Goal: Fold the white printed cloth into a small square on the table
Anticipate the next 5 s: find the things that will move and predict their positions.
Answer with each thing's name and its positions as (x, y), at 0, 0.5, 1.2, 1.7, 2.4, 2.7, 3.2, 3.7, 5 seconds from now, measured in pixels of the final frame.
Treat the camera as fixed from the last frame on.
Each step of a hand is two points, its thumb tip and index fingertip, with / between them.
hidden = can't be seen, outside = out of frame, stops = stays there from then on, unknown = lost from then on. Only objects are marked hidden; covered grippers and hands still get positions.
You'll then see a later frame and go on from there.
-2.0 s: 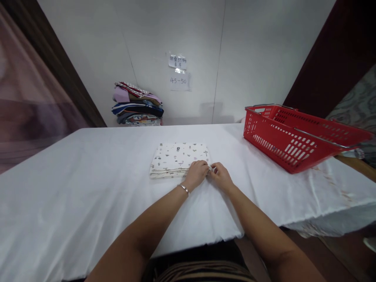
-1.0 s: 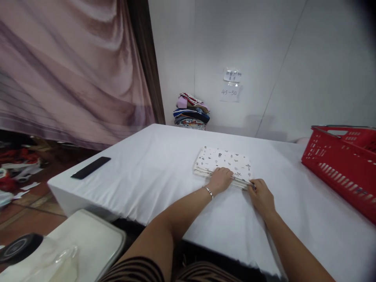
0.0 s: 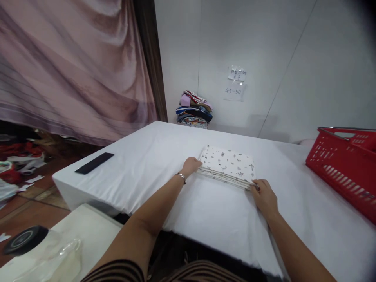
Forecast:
left hand: (201, 164)/(199, 167) (200, 166)/(196, 168) (200, 165)/(202, 162) (209, 169)/(210, 170) (210, 169)/(213, 170) (217, 171)/(219, 173) stops
right hand: (253, 185)/(251, 182) (254, 186)/(252, 181) (254, 185)/(252, 181) (244, 180)/(239, 177) (236, 174)/(234, 177) (236, 173)/(235, 178) (235, 175)/(232, 175) (233, 176)/(231, 169) (237, 177)/(232, 173)

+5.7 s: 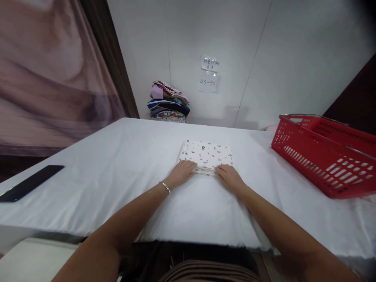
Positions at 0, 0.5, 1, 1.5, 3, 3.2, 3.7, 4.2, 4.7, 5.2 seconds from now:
left hand: (194, 172)/(198, 166) (191, 169)/(192, 165) (186, 143)/(183, 147) (191, 142)/(186, 141) (220, 165)/(221, 165) (219, 164)/(220, 166) (223, 168)/(224, 168) (225, 169)/(227, 169) (225, 168)/(228, 169) (218, 169)/(220, 170)
right hand: (219, 174)/(214, 170) (223, 174)/(218, 169) (230, 148)/(230, 149) (225, 145)/(228, 145) (233, 167)/(233, 161) (232, 167)/(230, 166) (233, 166)/(229, 167) (234, 166)/(229, 166) (232, 170)/(228, 167) (232, 171)/(229, 169)

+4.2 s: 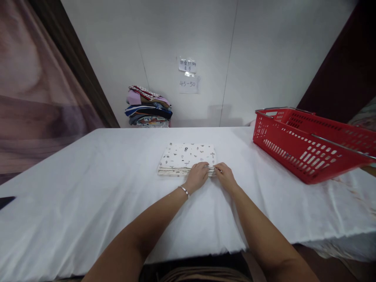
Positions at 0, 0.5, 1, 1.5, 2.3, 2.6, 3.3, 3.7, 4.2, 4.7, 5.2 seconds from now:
left hand: (207, 172)/(210, 172) (207, 171)/(210, 171) (201, 173)/(202, 173) (159, 178)/(164, 167) (159, 175)/(163, 169) (165, 172)/(167, 173) (164, 170)/(169, 171) (166, 172)/(168, 175) (163, 173)/(165, 176) (162, 175)/(166, 176) (161, 173)/(168, 171)
right hand: (215, 168)/(211, 168) (214, 172)/(210, 169) (215, 173)/(212, 171) (215, 173)/(211, 169) (215, 176)/(211, 171) (212, 175)/(211, 170) (212, 174)/(210, 171) (212, 175)/(210, 171) (212, 175)/(209, 171) (212, 174)/(209, 172) (215, 177)/(208, 173)

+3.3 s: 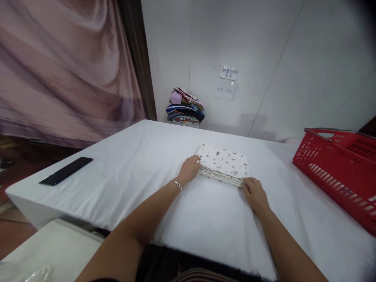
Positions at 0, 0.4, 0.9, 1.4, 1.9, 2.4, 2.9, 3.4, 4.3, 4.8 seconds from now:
folded white printed cloth: (223, 164) (223, 164) (221, 164) (221, 164) (221, 162) (221, 164) (220, 164) (222, 168) (224, 170) (225, 171)
left hand: (198, 167)/(201, 168) (199, 169)/(200, 172) (196, 169)/(197, 172) (195, 171)/(197, 173) (195, 169)/(201, 169) (197, 168)/(199, 168) (199, 165)/(196, 160) (203, 158)/(197, 160) (202, 155)/(199, 158) (205, 149)/(202, 153)
right hand: (244, 184)/(242, 180) (244, 185)/(242, 180) (244, 184)/(240, 180) (245, 183)/(240, 181) (247, 188)/(240, 181) (245, 180)/(241, 179) (243, 172)/(249, 163) (244, 174)/(250, 168) (244, 171)/(250, 167) (243, 159)/(249, 155)

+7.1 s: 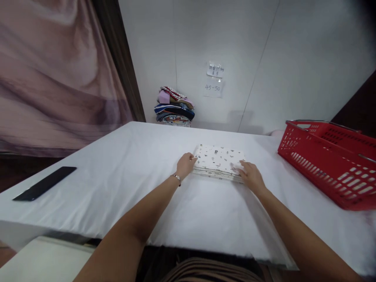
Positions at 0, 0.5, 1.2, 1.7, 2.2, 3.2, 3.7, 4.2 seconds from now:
folded white printed cloth: (219, 161) (220, 160) (219, 161) (218, 160) (219, 163) (227, 168) stops
left hand: (197, 160)/(195, 161) (199, 169)/(202, 170) (198, 171)/(201, 172) (194, 169)/(202, 167) (193, 171)/(200, 170) (200, 157)/(198, 157) (202, 156)/(197, 154) (199, 154)/(204, 153)
right hand: (238, 169)/(238, 163) (222, 172)/(219, 171) (229, 174)/(224, 170) (239, 170)/(242, 171) (240, 170)/(249, 164) unknown

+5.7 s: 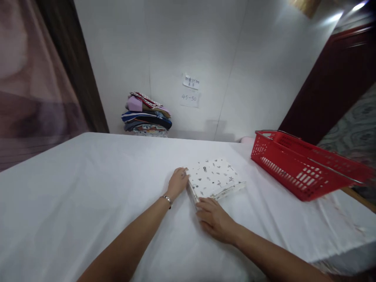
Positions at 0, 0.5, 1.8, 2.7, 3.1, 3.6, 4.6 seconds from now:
folded white printed cloth: (213, 179) (212, 178) (212, 178) (213, 186) (214, 189) (209, 188) (208, 186)
left hand: (187, 175)/(186, 170) (194, 182)/(186, 171) (198, 188)/(187, 177) (189, 183)/(184, 178) (187, 190)/(184, 187) (181, 174)/(178, 170) (224, 225)/(223, 223)
right hand: (203, 219)/(197, 216) (239, 178)/(239, 178) (235, 186)/(239, 189) (233, 172)/(238, 166) (232, 177)/(230, 173) (232, 186)/(232, 185) (244, 190)/(238, 187)

